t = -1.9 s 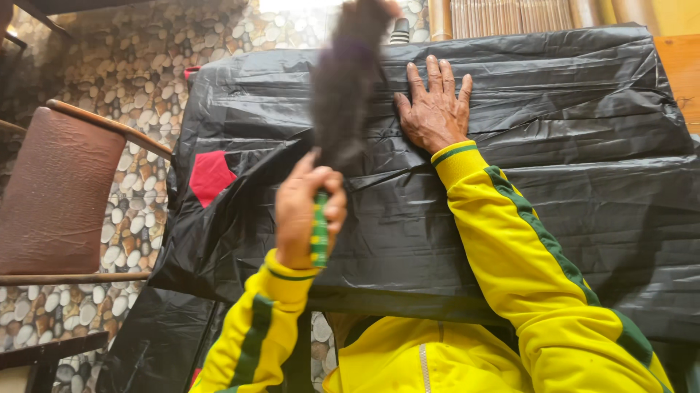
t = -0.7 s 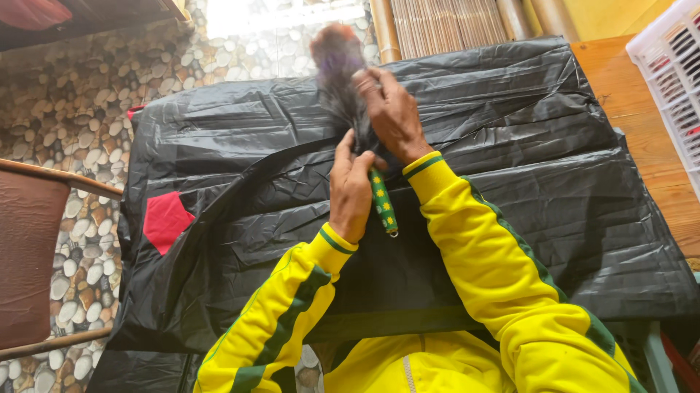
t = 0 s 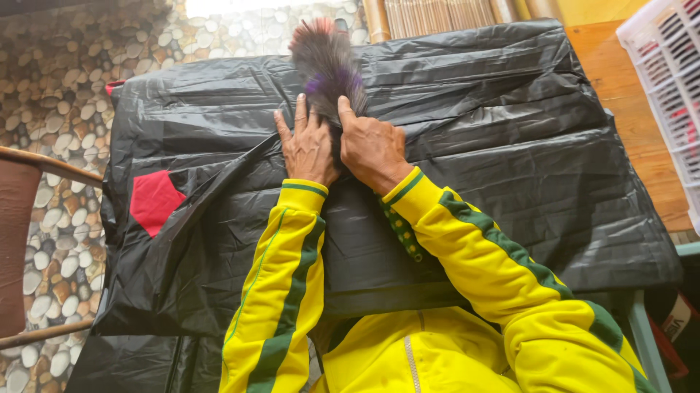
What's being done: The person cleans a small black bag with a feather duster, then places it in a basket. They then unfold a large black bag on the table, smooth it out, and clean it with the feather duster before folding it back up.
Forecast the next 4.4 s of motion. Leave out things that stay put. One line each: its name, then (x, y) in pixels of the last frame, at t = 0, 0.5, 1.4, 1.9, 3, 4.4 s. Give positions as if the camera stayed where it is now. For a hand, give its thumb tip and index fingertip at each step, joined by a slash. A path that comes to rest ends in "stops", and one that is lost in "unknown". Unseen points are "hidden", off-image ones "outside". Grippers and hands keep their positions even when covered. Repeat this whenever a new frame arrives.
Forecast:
feather duster with green handle: (352, 131) (577, 99) (629, 38) (633, 82) stops
large black bag with red patch: (366, 180) (366, 180) (366, 180) (358, 172) (355, 127) (317, 163)
left hand: (341, 145)/(333, 110) (343, 128)/(331, 101) (349, 130)/(336, 105) (342, 128)/(332, 104) (331, 94)/(310, 91) (157, 182)/(43, 211)
right hand: (353, 135)/(344, 102) (565, 102)/(574, 69) (530, 36)/(551, 18) (338, 35)/(366, 49) (362, 52)/(366, 60) (392, 180)/(390, 184)

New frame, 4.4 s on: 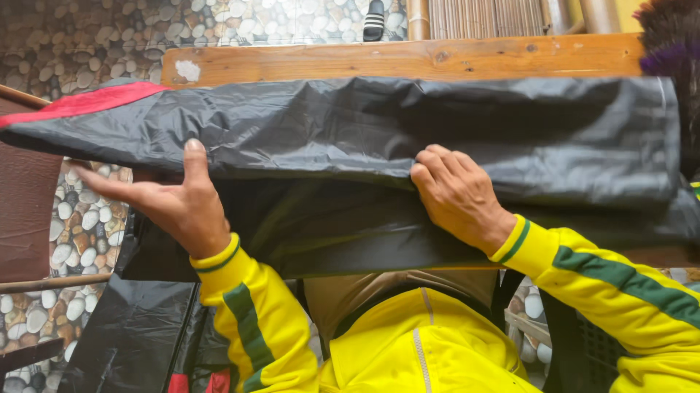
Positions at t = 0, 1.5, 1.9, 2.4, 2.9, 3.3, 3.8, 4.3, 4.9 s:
large black bag with red patch: (361, 158) (396, 158) (424, 149) (417, 151) (429, 152) stops
left hand: (189, 155)/(80, 173) (375, 224)/(367, 235) (385, 216)/(390, 219) (385, 222)/(388, 221) (402, 259)/(385, 175) (447, 250)/(443, 198) (455, 238)/(432, 198) (365, 119)/(343, 90) (247, 136)/(212, 105)
right hand: (424, 179)/(422, 183) (420, 155)/(448, 111) (387, 141)/(413, 101) (356, 138)/(379, 98) (363, 142)/(384, 99) (412, 144)/(424, 102) (389, 135)/(407, 95) (387, 140)/(404, 98) (379, 138)/(397, 97)

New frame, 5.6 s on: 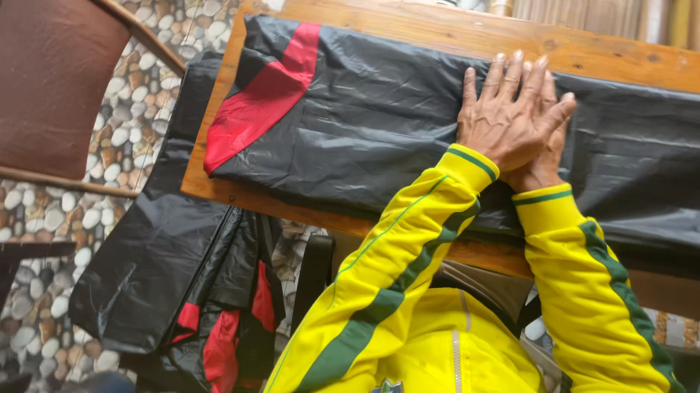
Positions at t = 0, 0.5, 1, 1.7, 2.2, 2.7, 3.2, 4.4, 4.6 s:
large black bag with red patch: (509, 147) (509, 147) (509, 147) (509, 147) (484, 149) (462, 146) (454, 128) (504, 110) (504, 110)
left hand: (571, 105)/(547, 47) (365, 73)/(348, 34) (331, 71)/(313, 36) (320, 78)/(313, 40) (327, 75)/(312, 33) (332, 69)/(322, 11) (467, 88)/(467, 46) (469, 92)/(461, 48) (468, 91)/(459, 48)
right hand: (484, 132)/(511, 76) (468, 115)/(496, 75) (455, 113)/(482, 73) (272, 73)/(324, 40) (457, 106)/(512, 72) (483, 107)/(546, 72) (465, 100)/(509, 65) (615, 92)/(648, 63) (624, 87)/(654, 61)

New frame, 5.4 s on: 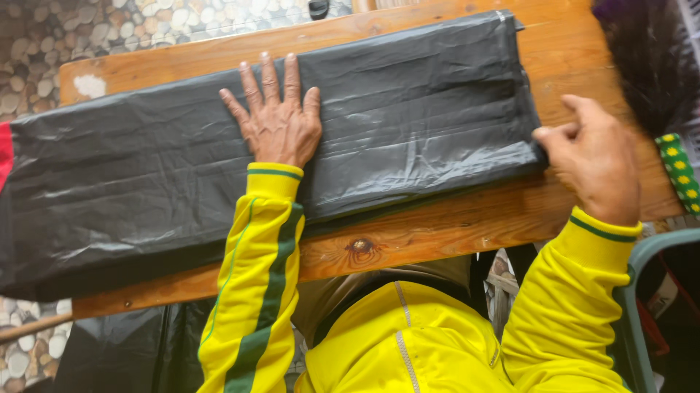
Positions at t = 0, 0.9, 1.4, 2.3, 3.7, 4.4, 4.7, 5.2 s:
large black bag with red patch: (257, 153) (257, 153) (257, 153) (257, 153) (326, 133) (333, 123) stops
left hand: (317, 98)/(291, 61) (318, 94)/(295, 58) (325, 96)/(301, 57) (328, 95)/(305, 57) (329, 93)/(315, 53) (338, 93)/(323, 52) (470, 107)/(472, 53) (655, 167)/outside
right hand: (543, 133)/(568, 97) (376, 65)/(414, 26) (371, 57)/(422, 2) (415, 61)/(454, 13) (349, 78)/(378, 34) (431, 53)/(473, 10) (551, 68)/(581, 27) (674, 157)/outside

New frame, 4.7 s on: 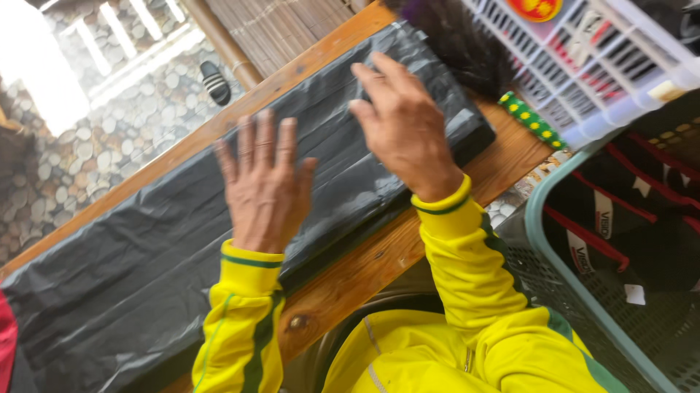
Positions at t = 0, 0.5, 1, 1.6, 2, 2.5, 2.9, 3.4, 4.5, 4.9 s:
feather duster with green handle: (470, 55) (470, 55) (468, 55) outside (330, 82) (218, 206) (313, 147) (272, 207) (440, 120) (358, 165)
left hand: (315, 167)/(290, 127) (499, 135)/(520, 94) (497, 142)/(512, 104) (491, 113)/(474, 50) (263, 110)/(241, 73) (232, 209)/(191, 177) (214, 195)/(178, 175) (211, 207)/(182, 179) (213, 199)/(183, 179) (213, 198)/(184, 178)
right hand: (356, 109)/(358, 71) (511, 119)/(518, 85) (506, 124)/(507, 94) (511, 86)/(520, 46) (369, 162)/(363, 106) (253, 272)/(236, 239) (332, 216)/(322, 181) (317, 264)/(292, 228) (479, 179)/(466, 149) (416, 212)/(401, 186)

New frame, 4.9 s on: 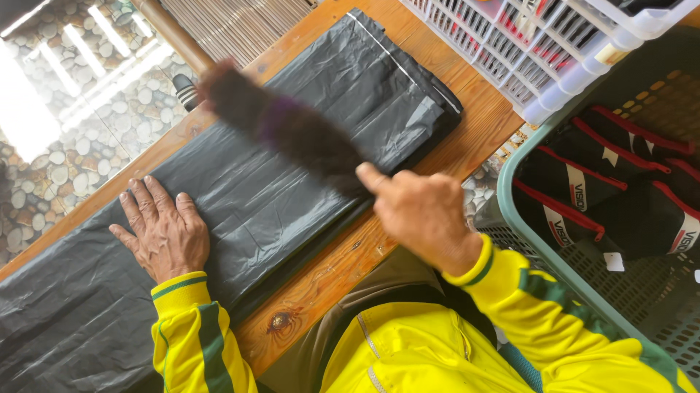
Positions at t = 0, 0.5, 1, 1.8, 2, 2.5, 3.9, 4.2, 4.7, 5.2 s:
feather duster with green handle: (323, 153) (335, 98) (187, 210) (189, 220) (181, 223) (156, 270) outside (99, 325) outside (121, 330)
left hand: (179, 202)/(148, 185) (179, 201)/(145, 184) (180, 213)/(149, 186) (182, 215)/(141, 207) (269, 262)/(164, 244) (199, 318)/(194, 323) outside (138, 374)/outside outside (164, 378)/outside
right hand: (384, 194)/(366, 169) (394, 166)/(367, 135) (252, 264)/(225, 233) (204, 165)/(186, 141) (209, 170)/(191, 142) (183, 176)/(180, 145) (193, 184)/(187, 147) (188, 185)/(185, 149) (190, 186)/(185, 148) (194, 183)/(184, 149)

